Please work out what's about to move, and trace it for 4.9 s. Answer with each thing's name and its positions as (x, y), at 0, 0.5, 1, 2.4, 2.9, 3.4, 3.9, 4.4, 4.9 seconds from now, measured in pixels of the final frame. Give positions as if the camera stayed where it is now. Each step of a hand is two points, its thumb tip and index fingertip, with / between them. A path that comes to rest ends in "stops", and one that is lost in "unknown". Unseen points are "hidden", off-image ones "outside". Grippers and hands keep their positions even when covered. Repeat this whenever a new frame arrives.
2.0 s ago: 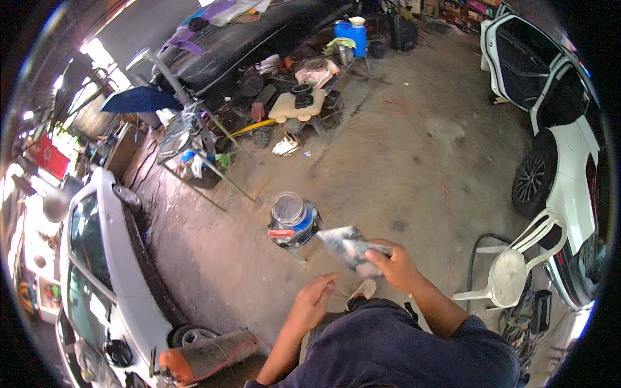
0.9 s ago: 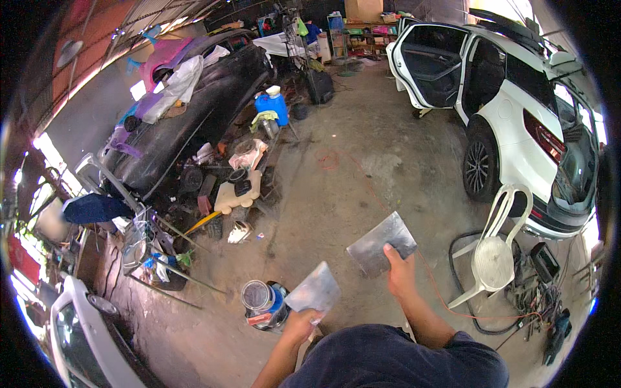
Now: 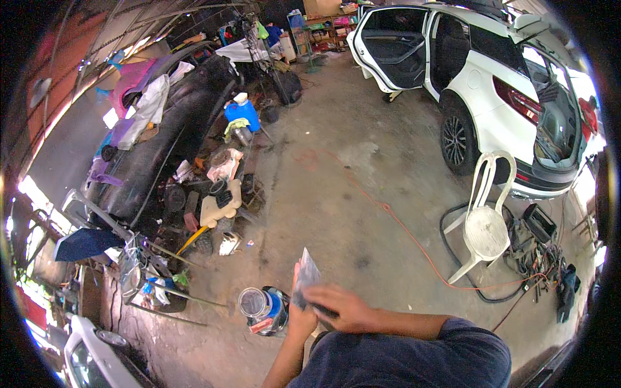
plain metal putty spreader: (307, 275) (285, 272) (309, 271) (316, 282) (341, 263) (333, 260) (363, 264) (373, 260) (377, 307)
metal putty spreader with black grip: (318, 305) (306, 305) (313, 285) (313, 332) (350, 293) (359, 293) (357, 290) (369, 287) (408, 253)
left hand: (321, 296)/(297, 267) (274, 290)/(265, 258) (317, 313)/(295, 265) (326, 294)/(315, 274) (335, 295)/(331, 277) (324, 270)/(329, 265) (348, 286)/(351, 253) (364, 291)/(354, 256) (377, 316)/(380, 291)
right hand: (318, 312)/(307, 296) (312, 314)/(300, 295) (319, 289)/(310, 271) (324, 335)/(305, 322) (354, 305)/(352, 279) (364, 306)/(357, 286) (364, 303)/(359, 281) (375, 291)/(376, 268) (402, 266)/(407, 246)

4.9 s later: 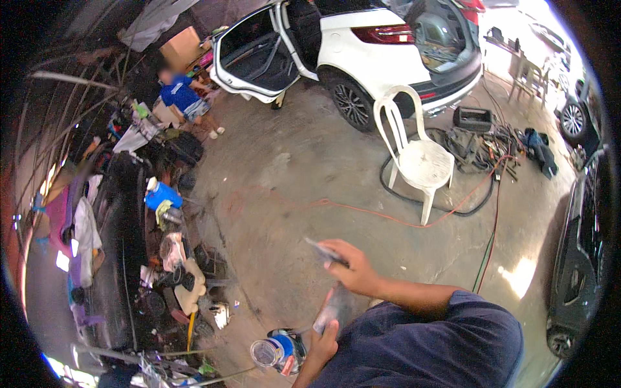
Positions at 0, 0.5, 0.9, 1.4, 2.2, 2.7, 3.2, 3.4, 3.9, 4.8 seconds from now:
plain metal putty spreader: (332, 311) (306, 324) (304, 317) (302, 314) outside outside outside outside outside outside
metal putty spreader with black grip: (326, 252) (319, 283) (312, 252) (340, 323) outside outside outside outside outside outside
left hand: (333, 320)/(329, 294) (288, 326)/(292, 315) (302, 325)/(301, 313) (291, 336)/(298, 318) outside outside outside/(310, 383) outside/(332, 385) outside outside/(341, 386)
right hand: (328, 266)/(322, 247) (324, 296)/(312, 278) (305, 235)/(308, 212) (336, 309)/(330, 305) outside outside outside outside outside outside

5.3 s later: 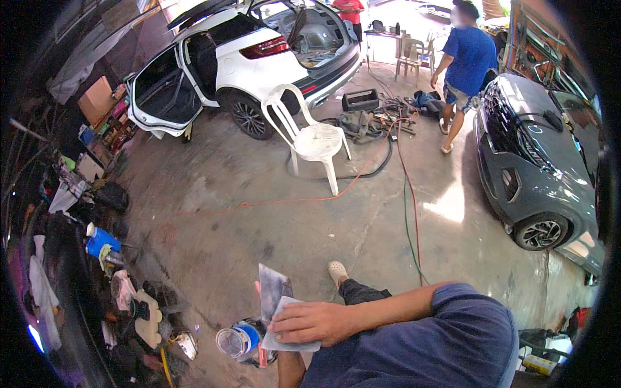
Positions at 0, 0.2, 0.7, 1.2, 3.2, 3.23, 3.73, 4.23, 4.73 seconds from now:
plain metal putty spreader: (289, 327) (286, 286) (283, 292) (288, 289) (288, 303) (292, 292) (312, 297) (308, 265) (313, 282)
metal putty spreader with black grip: (274, 290) (285, 300) (278, 298) (288, 309) (279, 300) (287, 303) (266, 293) (293, 302) (270, 274)
left hand: (296, 305)/(267, 284) (302, 304)/(278, 286) (298, 310)/(272, 290) (282, 304)/(270, 288) (299, 323)/(273, 289) (308, 326)/(278, 291) (253, 308)/(261, 296) (289, 312)/(280, 309) (286, 314)/(282, 297)
right hand: (302, 332)/(281, 326) (302, 300)/(282, 282) (299, 306)/(280, 289) (297, 302)/(281, 284) (302, 312)/(290, 295) (304, 304)/(293, 286) (320, 301)/(302, 282) (309, 249)/(312, 226) (312, 271)/(300, 271)

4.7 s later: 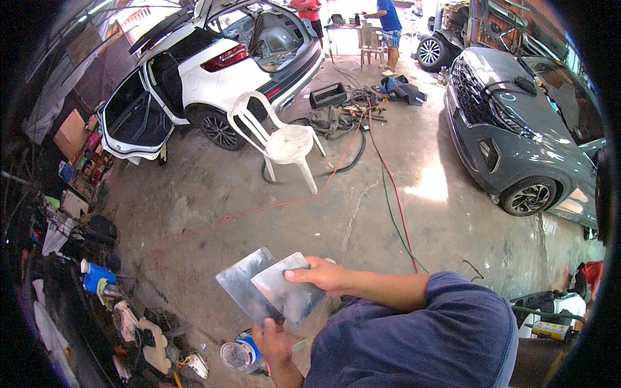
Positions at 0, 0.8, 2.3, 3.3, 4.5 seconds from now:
plain metal putty spreader: (289, 287) (303, 282) (306, 296) (262, 308) (265, 315)
metal putty spreader with black grip: (247, 284) (276, 296) (286, 307) (280, 261) (270, 299)
left hand: (269, 321)/(264, 305) (245, 321)/(253, 322) (274, 320)/(275, 318) (281, 330)/(264, 314) (286, 318)/(253, 303)
right hand: (284, 277)/(275, 278) (304, 283)/(299, 282) (310, 299)/(306, 294) (293, 277)/(282, 261) (285, 319)/(260, 305)

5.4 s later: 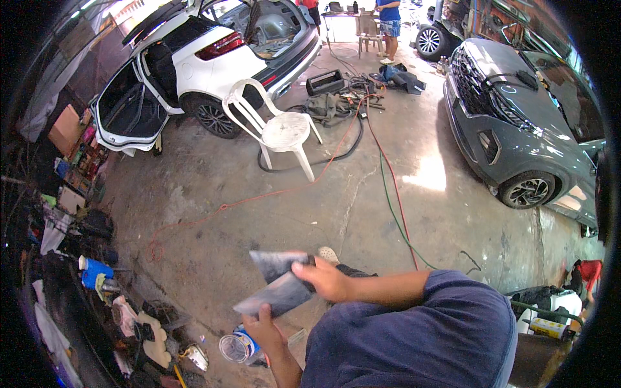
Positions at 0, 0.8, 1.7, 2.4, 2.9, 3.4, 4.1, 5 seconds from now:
plain metal putty spreader: (275, 297) (265, 289) (284, 311) (264, 306) (243, 299) (275, 293) (333, 227) hidden
metal putty spreader with black grip: (280, 265) (285, 324) (274, 279) (288, 248) (290, 295) (294, 278) (336, 226) hidden
left hand: (267, 307)/(248, 298) (293, 317)/(270, 292) (295, 319)/(271, 297) (258, 318)/(256, 313) (240, 317)/(236, 308) (306, 313)/(304, 319) (271, 256)/(271, 249) (246, 109)/(243, 107)
right hand: (288, 269)/(273, 264) (296, 320)/(269, 312) (276, 282)/(259, 266) (288, 239)/(285, 217) (279, 285)/(273, 265) (294, 270)/(290, 274) (331, 219)/(340, 223) (328, 206)/(333, 204)

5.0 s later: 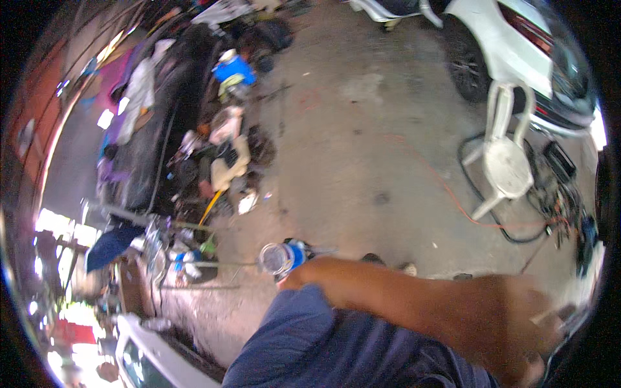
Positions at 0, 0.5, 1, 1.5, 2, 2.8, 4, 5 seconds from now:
plain metal putty spreader: hidden hidden (377, 122) (254, 85) (216, 147) (199, 223) (184, 285) (175, 281)
metal putty spreader with black grip: hidden hidden (380, 124) (260, 88) (223, 141) (224, 226) (215, 234) (206, 232)
left hand: (515, 360)/(526, 337) (485, 226)/(488, 209) (321, 140)/(328, 142) (278, 131)/(287, 141) (236, 131)/(243, 138) (228, 219)/(230, 228) (215, 230)/(221, 236) (204, 228)/(211, 235)
right hand: (455, 282)/(459, 284) (453, 250)/(455, 255) (378, 119)/(380, 121) (263, 77)/(260, 81) (220, 134)/(219, 139) (193, 214)/(193, 222) (179, 276)/(183, 277) (172, 274)/(179, 281)

